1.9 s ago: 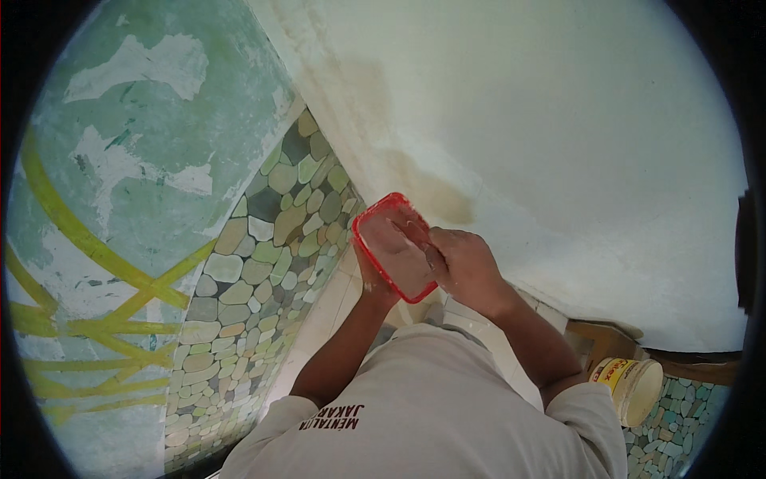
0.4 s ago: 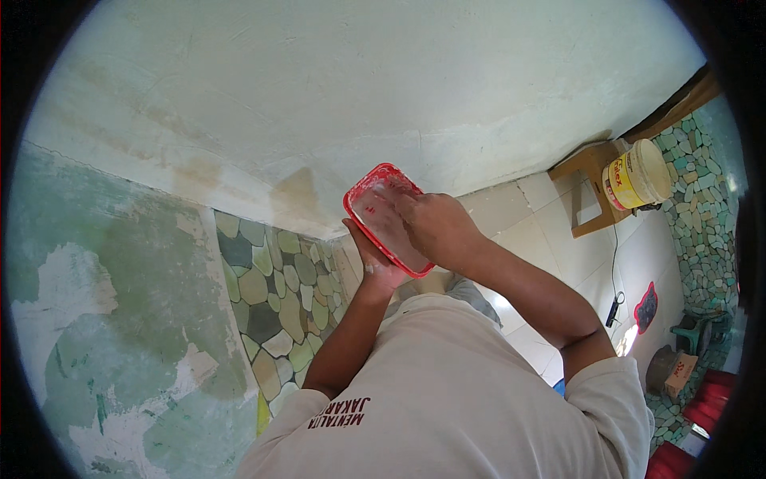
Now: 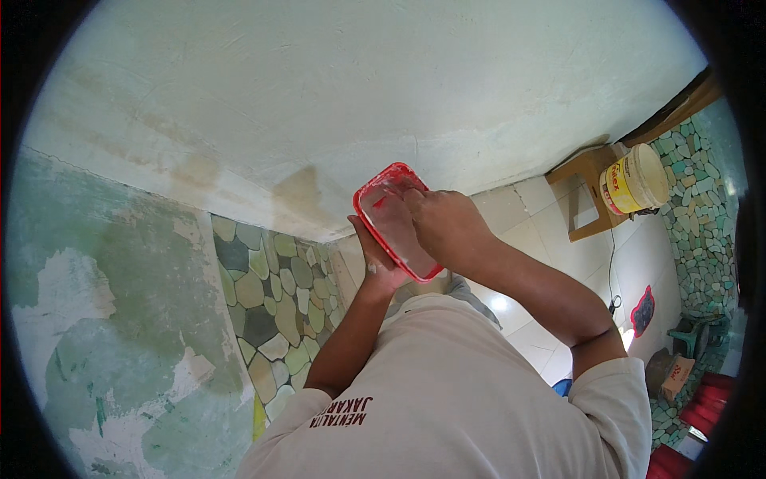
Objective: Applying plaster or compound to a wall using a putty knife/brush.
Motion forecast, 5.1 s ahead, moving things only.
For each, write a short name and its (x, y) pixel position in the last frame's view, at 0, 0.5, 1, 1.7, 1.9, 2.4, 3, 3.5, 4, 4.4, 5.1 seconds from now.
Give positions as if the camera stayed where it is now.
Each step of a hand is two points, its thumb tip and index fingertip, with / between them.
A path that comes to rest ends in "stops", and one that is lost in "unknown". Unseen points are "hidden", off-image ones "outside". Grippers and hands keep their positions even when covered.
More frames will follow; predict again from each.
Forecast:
red rectangular tub of plaster: (399, 222) (397, 219) (399, 218) (392, 216) (381, 212) (382, 223) (423, 238) (511, 252) (548, 270) (566, 283) (562, 276)
red plastic putty scraper: (405, 202) (407, 203) (409, 198) (403, 203) (384, 235) (387, 248) (445, 222) (538, 245) (573, 275) (594, 285) (580, 294)
left hand: (348, 215)/(391, 183) (349, 205)/(394, 182) (354, 213)/(390, 189) (346, 212)/(389, 188) (338, 209)/(382, 188) (346, 215)/(387, 198) (381, 222)/(427, 206) (479, 235)/(509, 222) (526, 255)/(553, 244) (539, 265)/(565, 255) (525, 260)/(559, 246)
right hand: (422, 222)/(414, 209) (416, 228)/(411, 217) (425, 218)/(423, 202) (405, 224)/(394, 203) (389, 235)/(383, 224) (395, 250)/(391, 237) (445, 254)/(438, 241) (539, 271)/(535, 258) (576, 292)/(575, 284) (592, 301)/(589, 286) (584, 296)/(585, 291)

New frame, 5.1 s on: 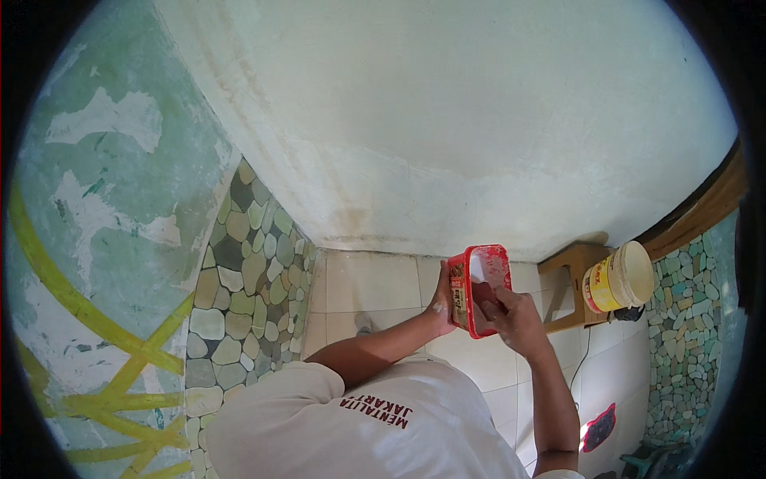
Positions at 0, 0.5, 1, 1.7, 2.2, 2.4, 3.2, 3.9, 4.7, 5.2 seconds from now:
red rectangular tub of plaster: (481, 290) (418, 272) (334, 248) (262, 232) (256, 237) (257, 233) (239, 231) (249, 235) (254, 238) (259, 224)
red plastic putty scraper: (488, 301) (435, 258) (325, 252) (247, 236) (241, 225) (243, 236) (233, 227) (239, 221) (242, 217) (260, 205)
left hand: (444, 257)/(487, 264) (373, 251)/(422, 242) (293, 237)/(335, 224) (228, 235)/(258, 217) (223, 239)/(250, 220) (224, 237)/(251, 220) (215, 228)/(240, 211) (224, 231)/(247, 217) (224, 235)/(253, 220) (227, 226)/(254, 209)
right hand: (493, 303)/(495, 300) (444, 266)/(450, 265) (327, 252)/(326, 246) (248, 241)/(245, 230) (247, 236)/(248, 230) (247, 234)/(247, 229) (241, 231)/(240, 222) (242, 234)/(239, 226) (245, 234)/(242, 224) (263, 209)/(268, 206)

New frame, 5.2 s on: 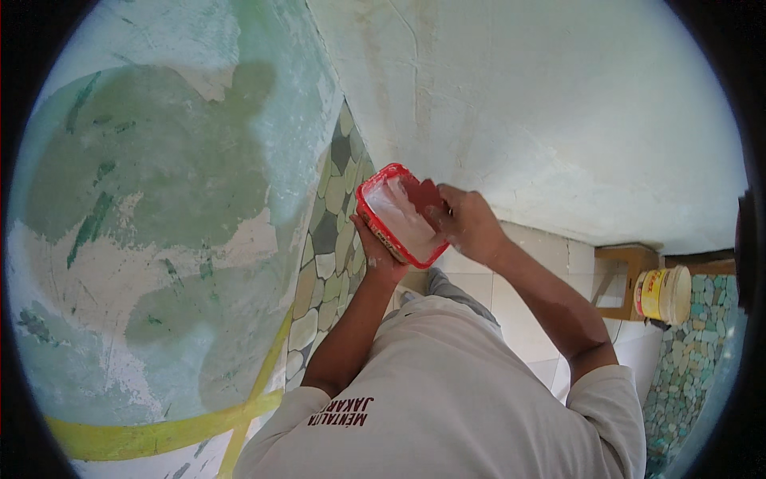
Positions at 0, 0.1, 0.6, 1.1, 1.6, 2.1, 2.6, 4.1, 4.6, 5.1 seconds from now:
red rectangular tub of plaster: (402, 216) (401, 211) (375, 184) (372, 166) (384, 149) (388, 143) (387, 129) (374, 182) (373, 190) (368, 199)
red plastic putty scraper: (426, 201) (417, 198) (418, 163) (405, 143) (406, 127) (409, 121) (406, 109) (384, 87) outside (404, 56)
left hand: (350, 215)/(388, 190) (349, 210)/(384, 186) (330, 190)/(359, 166) (330, 174)/(359, 151) (343, 153)/(378, 132) (348, 141)/(384, 124) (349, 128)/(383, 110) (335, 187)/(365, 163) (340, 190)/(366, 168) (338, 200)/(365, 176)
right hand: (435, 209)/(438, 204) (426, 204)/(428, 198) (425, 167)/(421, 161) (413, 147)/(410, 139) (410, 127)/(406, 123) (412, 119)/(409, 114) (409, 107)/(405, 106) (383, 83)/(379, 78) outside (402, 47)/(404, 44)

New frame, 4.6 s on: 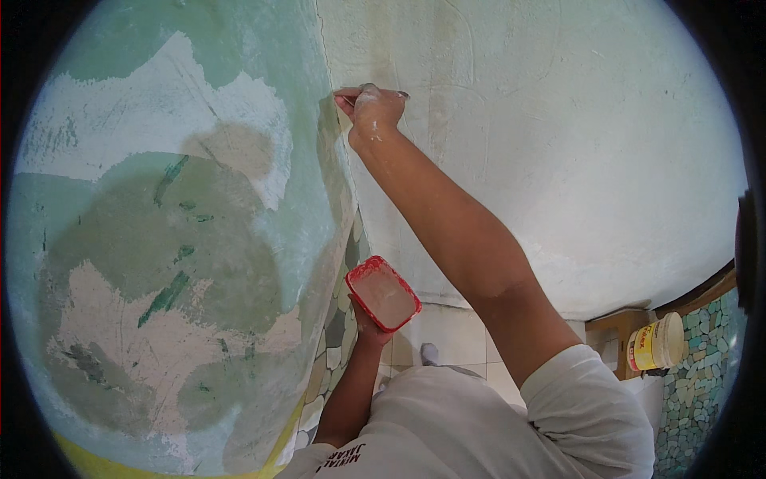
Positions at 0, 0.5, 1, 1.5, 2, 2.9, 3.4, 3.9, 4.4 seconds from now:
red rectangular tub of plaster: (383, 293) (378, 302) (377, 304) (381, 301) (377, 294) (375, 307) (379, 308) (378, 308) (373, 311)
red plastic putty scraper: (363, 93) (412, 173) (405, 167) (411, 93) (407, 206) (403, 170) (428, 199) (421, 123) (417, 159)
left hand: (355, 292)/(377, 274) (353, 301)/(376, 281) (352, 302)/(374, 283) (358, 300)/(382, 280) (349, 290)/(373, 274) (352, 301)/(373, 286) stops
right hand: (362, 97)/(368, 94) (412, 165)/(413, 161) (400, 161)/(401, 158) (418, 85)/(414, 83) (404, 198)/(404, 195) (388, 162)/(400, 161) (425, 190)/(427, 187) (427, 119)/(426, 118) (419, 148)/(425, 150)

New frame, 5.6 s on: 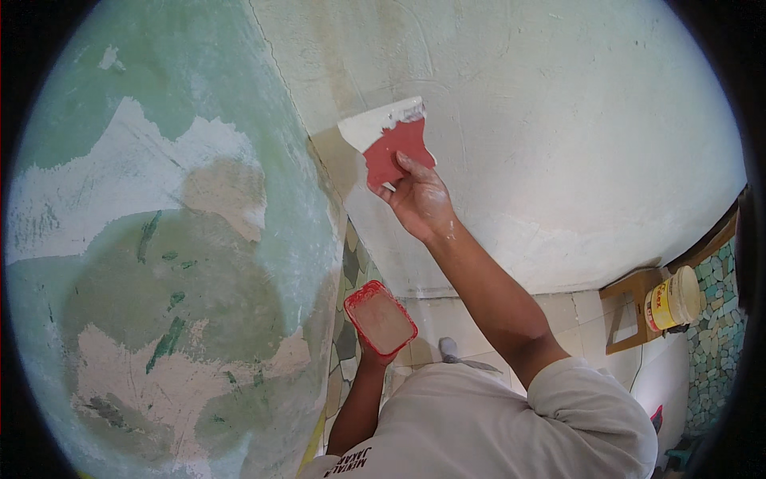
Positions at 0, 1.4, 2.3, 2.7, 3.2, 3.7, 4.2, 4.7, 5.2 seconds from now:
red rectangular tub of plaster: (379, 319) hidden (370, 336) (371, 335) (373, 333) (376, 333) (373, 337) (367, 345) (369, 342)
red plastic putty scraper: (390, 144) (325, 138) (404, 208) (371, 145) (397, 168) (386, 118) (356, 77) (365, 132) (405, 164)
right hand: (404, 152)/(395, 143) (320, 130)/(325, 127) (400, 209)/(400, 206) (368, 138)/(374, 137) (386, 161)/(386, 159) (388, 120)/(378, 116) (365, 84)/(350, 84) (349, 120)/(351, 118) (405, 153)/(398, 151)

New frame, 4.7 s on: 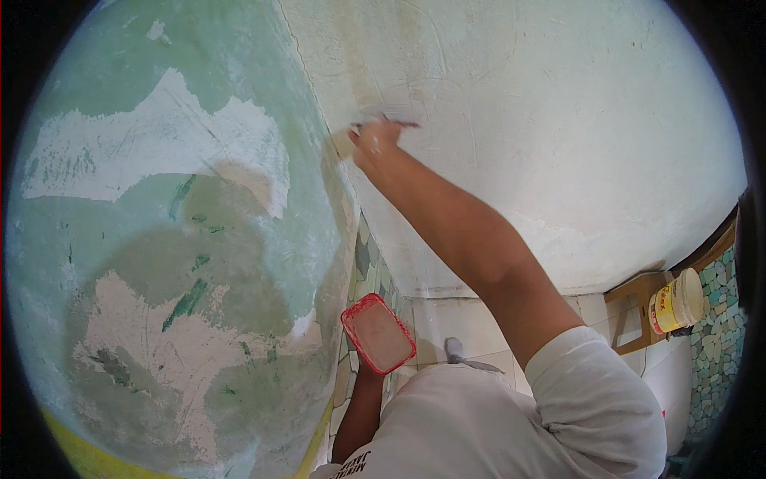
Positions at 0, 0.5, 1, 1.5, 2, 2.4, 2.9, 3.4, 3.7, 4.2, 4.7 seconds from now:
red plastic putty scraper: (388, 125) (425, 156) (402, 98) (375, 176) (358, 98) (422, 154) (393, 37) (406, 157) (378, 67) (405, 171) (411, 84)
right hand: (374, 113)/(375, 112) (425, 146)/(419, 143) (407, 108)/(399, 107) (378, 163)/(383, 160) (343, 116)/(340, 117) (419, 147)/(415, 148) (389, 40)/(382, 40) (409, 152)/(396, 154) (383, 58)/(373, 65) (405, 165)/(392, 166) (406, 71)/(400, 78)

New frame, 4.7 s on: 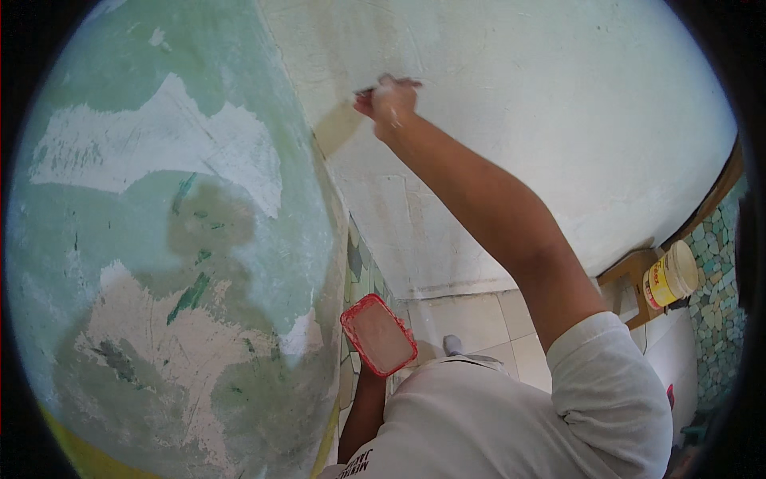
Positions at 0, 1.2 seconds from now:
red rectangular tub of plaster: (378, 335) (386, 312)
red plastic putty scraper: (385, 89) (394, 294)
left hand: (357, 328)/(388, 316) (352, 305)/(373, 284)
right hand: (381, 77)/(375, 83) (403, 302)/(403, 292)

